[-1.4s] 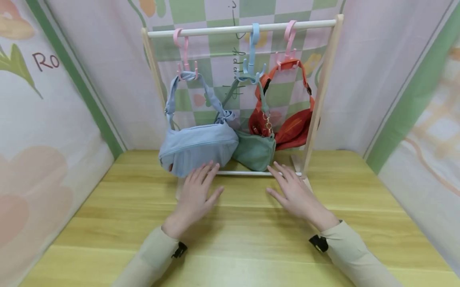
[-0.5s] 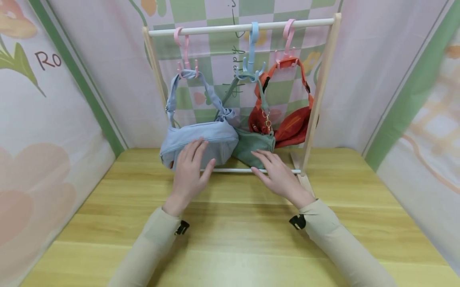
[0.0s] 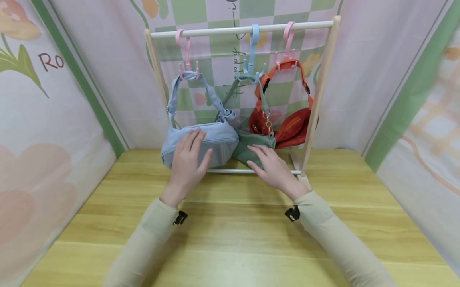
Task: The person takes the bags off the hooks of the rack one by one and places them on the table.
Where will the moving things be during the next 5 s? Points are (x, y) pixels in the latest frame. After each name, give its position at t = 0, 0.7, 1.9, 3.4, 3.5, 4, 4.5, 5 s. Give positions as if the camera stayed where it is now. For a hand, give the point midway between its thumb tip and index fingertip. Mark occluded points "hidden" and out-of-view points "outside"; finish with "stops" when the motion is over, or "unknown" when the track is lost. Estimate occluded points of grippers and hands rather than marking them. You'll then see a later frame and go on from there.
left hand: (218, 141) (217, 130) (216, 120) (213, 104) (212, 103) (209, 95) (207, 84) (200, 69)
right hand: (257, 154) (252, 145) (242, 127) (239, 115) (239, 114) (237, 110) (234, 106) (233, 103)

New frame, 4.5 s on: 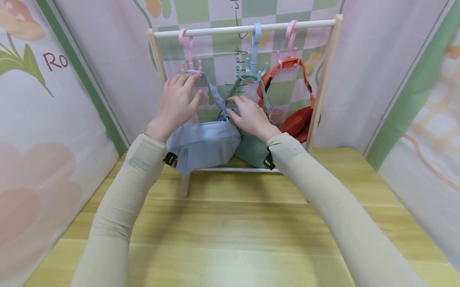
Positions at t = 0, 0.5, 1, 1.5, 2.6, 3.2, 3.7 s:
left hand: (210, 83) (202, 68) (198, 53) (195, 39) (195, 32) (197, 35) (197, 36)
right hand: (236, 105) (235, 102) (233, 99) (232, 98) (230, 95) (228, 95) (225, 94)

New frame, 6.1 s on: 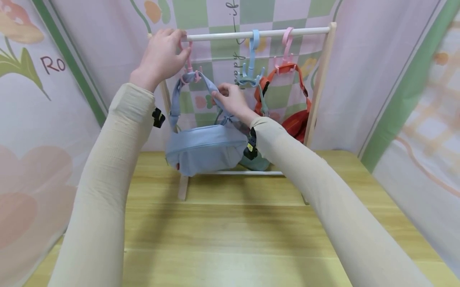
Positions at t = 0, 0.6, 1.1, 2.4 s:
light blue waist bag: (206, 148) (210, 146) (215, 143) (220, 138)
right hand: (222, 93) (222, 87) (224, 83) (223, 74)

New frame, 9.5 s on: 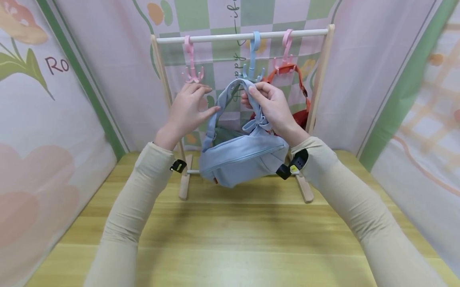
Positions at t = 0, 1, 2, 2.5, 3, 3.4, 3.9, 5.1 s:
light blue waist bag: (243, 159) (243, 162) (243, 166) (244, 167) (242, 168) (241, 171) (244, 174) (247, 180)
left hand: (225, 100) (227, 114) (226, 115) (226, 116) (226, 117) (225, 119) (229, 120) (227, 129)
right hand: (257, 89) (264, 93) (275, 100) (279, 105) (281, 108) (281, 110) (283, 115) (286, 125)

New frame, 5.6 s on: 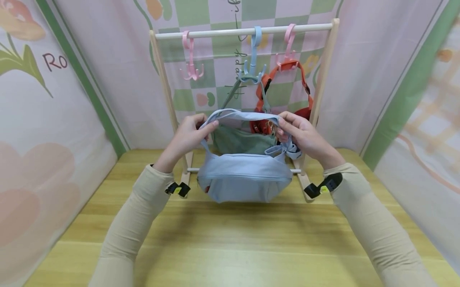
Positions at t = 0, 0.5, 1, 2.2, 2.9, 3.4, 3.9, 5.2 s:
light blue waist bag: (244, 177) (242, 177) (241, 177) (243, 179) (237, 176) (236, 174) (233, 179) (219, 192)
left hand: (223, 127) (221, 128) (219, 129) (219, 129) (217, 129) (211, 128) (207, 129) (194, 135)
right hand: (287, 125) (286, 130) (288, 131) (291, 135) (295, 139) (296, 140) (290, 139) (271, 150)

